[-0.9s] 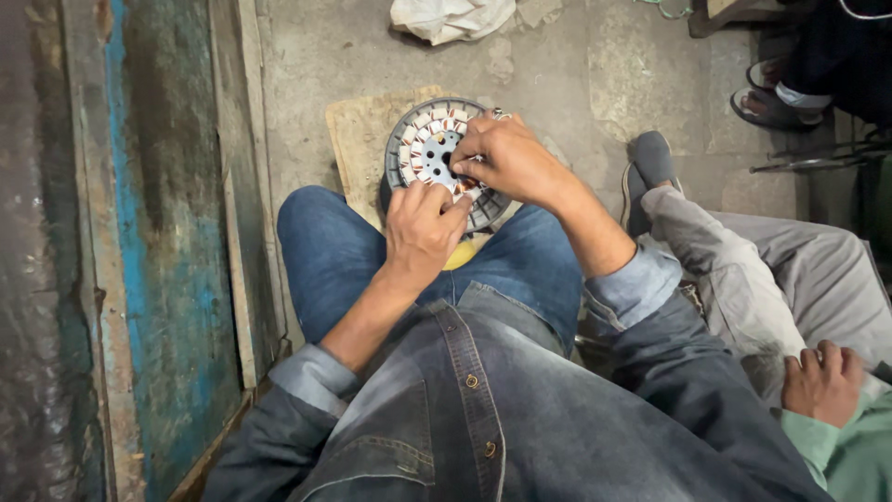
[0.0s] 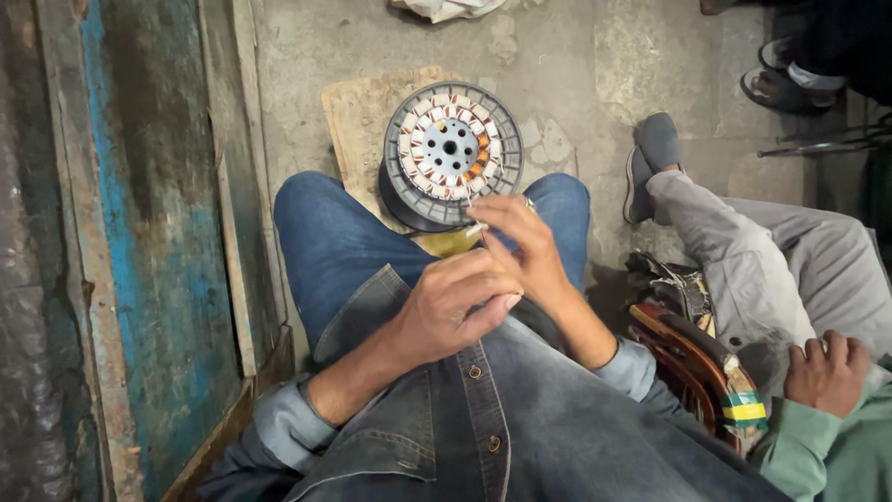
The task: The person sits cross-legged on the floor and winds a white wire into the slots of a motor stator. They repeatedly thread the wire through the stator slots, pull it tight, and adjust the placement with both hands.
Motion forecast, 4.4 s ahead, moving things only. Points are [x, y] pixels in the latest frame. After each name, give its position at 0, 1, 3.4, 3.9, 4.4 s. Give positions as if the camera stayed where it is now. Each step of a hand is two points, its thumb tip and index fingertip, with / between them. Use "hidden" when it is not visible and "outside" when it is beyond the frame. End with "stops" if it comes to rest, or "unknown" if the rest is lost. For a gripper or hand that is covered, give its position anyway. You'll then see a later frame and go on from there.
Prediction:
left hand: [511, 301]/[516, 291] [461, 197]/[471, 166] unknown
right hand: [487, 231]/[479, 211] [476, 248]/[471, 243] [728, 328]/[726, 314] [724, 340]/[718, 325] [688, 344]/[663, 329]

